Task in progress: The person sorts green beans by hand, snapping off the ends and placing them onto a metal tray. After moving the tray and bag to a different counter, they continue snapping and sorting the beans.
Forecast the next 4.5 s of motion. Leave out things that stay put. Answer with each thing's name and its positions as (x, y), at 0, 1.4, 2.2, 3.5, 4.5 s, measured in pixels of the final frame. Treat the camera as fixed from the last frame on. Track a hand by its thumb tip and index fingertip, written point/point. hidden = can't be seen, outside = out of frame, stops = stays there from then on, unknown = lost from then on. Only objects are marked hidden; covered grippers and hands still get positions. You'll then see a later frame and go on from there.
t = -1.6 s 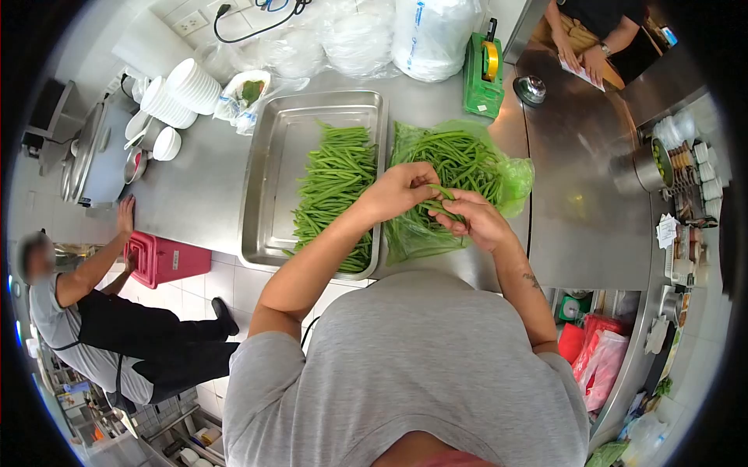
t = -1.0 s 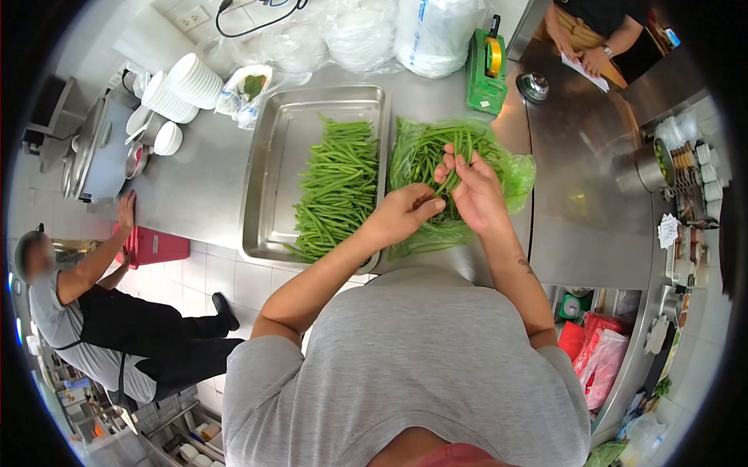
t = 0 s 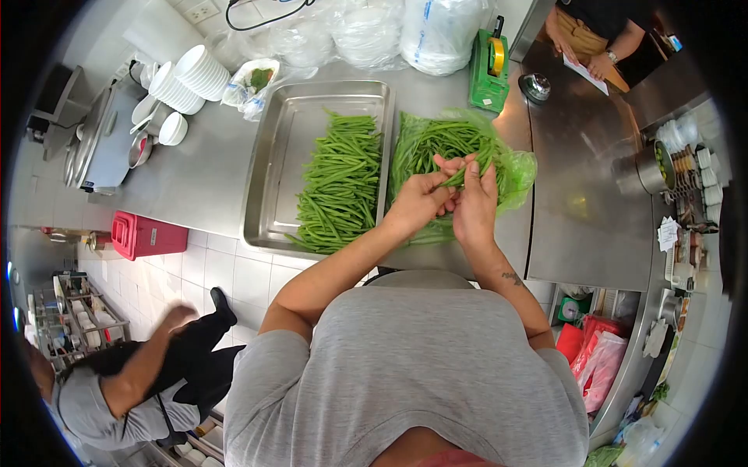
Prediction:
green plastic bag of beans: (458, 169) (451, 164) (466, 182) (465, 179) (464, 193)
left hand: (454, 191)/(458, 195) (401, 241)/(417, 229) (405, 211)/(426, 200) (437, 165)/(424, 153) (470, 139)/(472, 116)
right hand: (476, 161)/(467, 159) (427, 195)/(430, 195) (521, 226)/(510, 218) (455, 229)/(451, 217) (452, 162)/(443, 147)

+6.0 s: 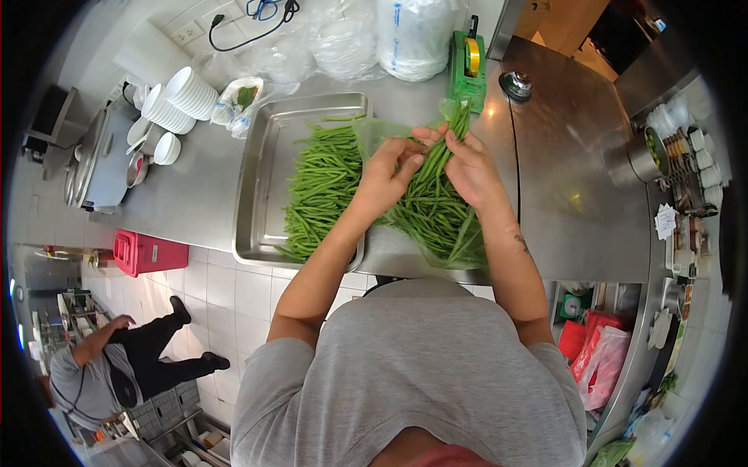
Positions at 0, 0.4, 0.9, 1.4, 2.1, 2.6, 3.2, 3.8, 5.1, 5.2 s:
handful of green beans: (444, 147) (453, 154) (459, 152) (456, 165) (476, 149) (453, 156) (449, 179) (455, 178) (443, 192) (444, 192)
left hand: (420, 158)/(418, 151) (406, 152)/(406, 154) (441, 179)/(439, 179) (439, 184)/(443, 184) (416, 177)/(414, 186) (430, 177)/(430, 190) (435, 154)/(443, 165) (432, 167)/(431, 165) (420, 180)/(416, 179) (426, 181)/(424, 181)
right hand: (452, 131)/(439, 127) (457, 142)/(447, 139) (474, 137)/(463, 135) (472, 140)/(461, 144) (479, 135)/(471, 139) (445, 157)/(438, 158) (444, 181)/(444, 173) (454, 179)/(453, 175) (440, 195)/(438, 194) (439, 195)/(442, 189)

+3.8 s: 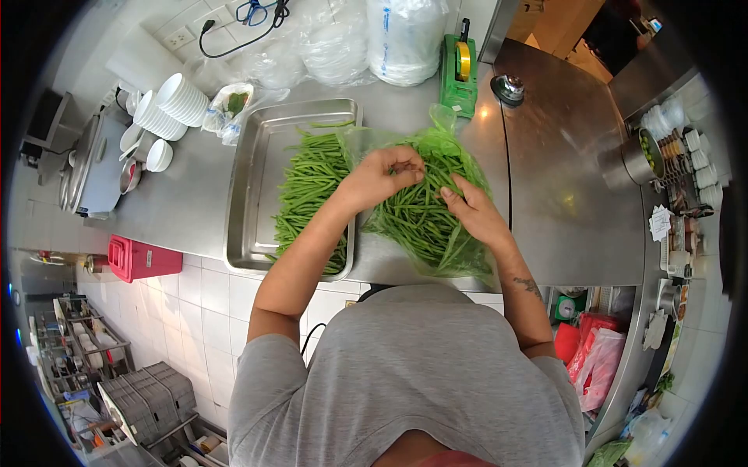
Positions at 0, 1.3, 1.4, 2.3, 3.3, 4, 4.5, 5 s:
handful of green beans: (444, 187) (432, 200) (433, 200) (447, 208) (447, 201) (452, 182) (458, 172) (301, 198)
left hand: (421, 176)/(420, 174) (409, 189)/(405, 188) (414, 189)/(413, 190) (409, 175)/(406, 172) (418, 180)/(412, 179) (424, 219)/(418, 220) (419, 212)/(414, 211) (359, 267)/(356, 263)
right hand: (443, 188)/(442, 183) (429, 204)/(428, 202) (428, 204)/(432, 197) (447, 196)/(430, 196) (450, 183)/(432, 183) (454, 168)/(448, 157) (453, 165)/(445, 154) (297, 212)/(284, 188)

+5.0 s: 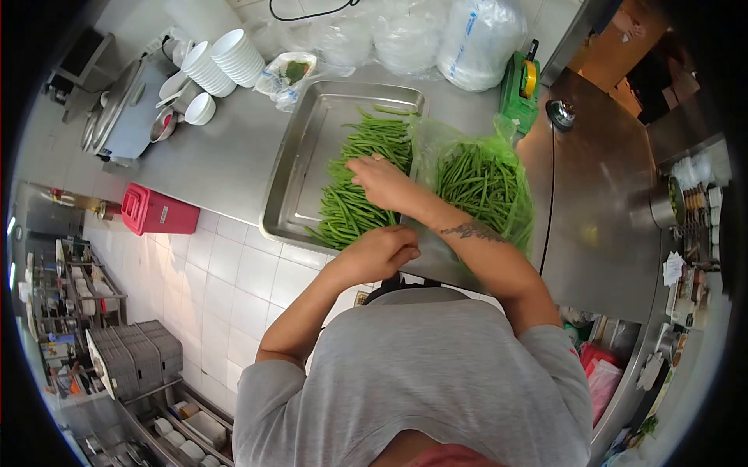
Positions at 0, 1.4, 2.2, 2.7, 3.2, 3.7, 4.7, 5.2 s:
metal tray of green beans: (341, 167) (349, 172) (470, 372) (467, 456) outside (474, 459) (481, 450) (483, 437)
green plastic bag of beans: (479, 189) (481, 286) outside outside outside outside outside outside
teal lidded bin: hidden (501, 463) (501, 463) (501, 463) (501, 463) (501, 463) (512, 463) (513, 450)
left hand: (416, 254)/(412, 249) (284, 212)/(281, 207) (397, 396)/(405, 389) (418, 465)/(425, 463) outside outside/(444, 463) (469, 449)/(469, 443) (465, 439)/(467, 433)
right hand: (353, 189)/(344, 162) (482, 279)/(488, 280) outside outside outside outside outside (490, 464)/(488, 457)

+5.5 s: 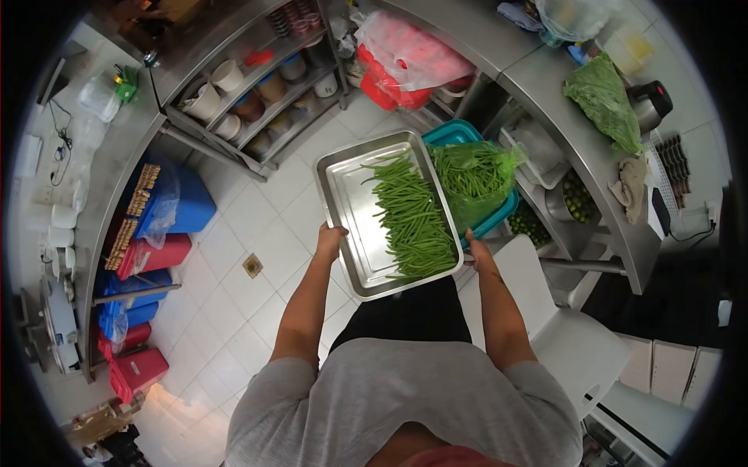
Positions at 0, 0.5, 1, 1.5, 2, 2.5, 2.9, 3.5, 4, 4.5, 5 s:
left hand: (346, 231)/(340, 224) (345, 232)/(341, 226) (349, 238)/(344, 229) (356, 226)/(344, 218) (468, 191)/(481, 183) (478, 178)/(489, 171) (484, 166)/(481, 157) (484, 165)/(485, 160) (472, 167)/(472, 161) (495, 219)/(495, 207) (490, 184)/(486, 174)
right hand: (466, 227)/(471, 234) (512, 188)/(523, 183) (509, 188)/(509, 184) (523, 176)/(524, 169) (483, 147)/(476, 140) (496, 195)/(493, 168) (483, 172)/(477, 150) (485, 172)/(479, 154) (493, 193)/(481, 197) (487, 186)/(480, 190) (487, 187)/(480, 194)

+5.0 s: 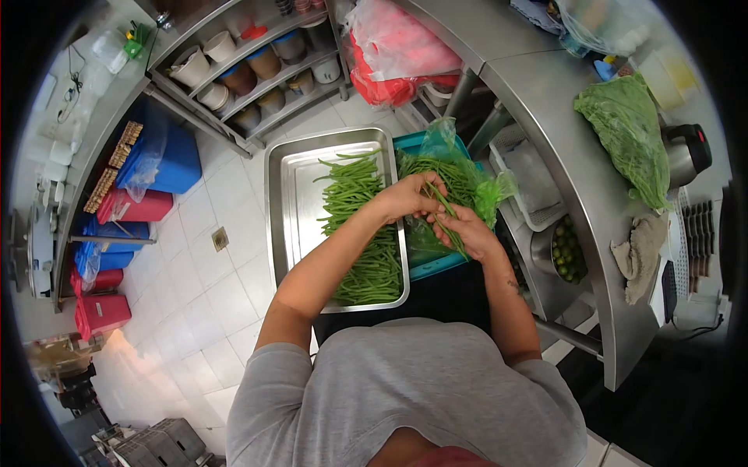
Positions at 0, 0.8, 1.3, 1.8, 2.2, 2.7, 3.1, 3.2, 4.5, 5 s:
handful of green beans: (446, 217) (447, 221) (446, 213) (442, 206) (446, 204) (448, 203) (453, 193) (453, 194) (457, 191) (453, 199)
left hand: (444, 207)/(444, 195) (428, 207)/(434, 197) (431, 198)/(428, 196) (425, 194)/(422, 191) (435, 196)/(432, 194) (423, 206)/(431, 195) (437, 188)/(435, 184) (437, 182)/(436, 179) (439, 184)/(444, 187) (443, 191)/(451, 181)
right hand: (440, 211)/(430, 218) (438, 209)/(430, 215) (445, 208)/(436, 211) (440, 204)/(433, 207) (439, 206)/(436, 208) (449, 204)/(454, 191) (453, 196)/(445, 201) (455, 198)/(447, 205) (455, 198)/(450, 195) (453, 205)/(455, 194)

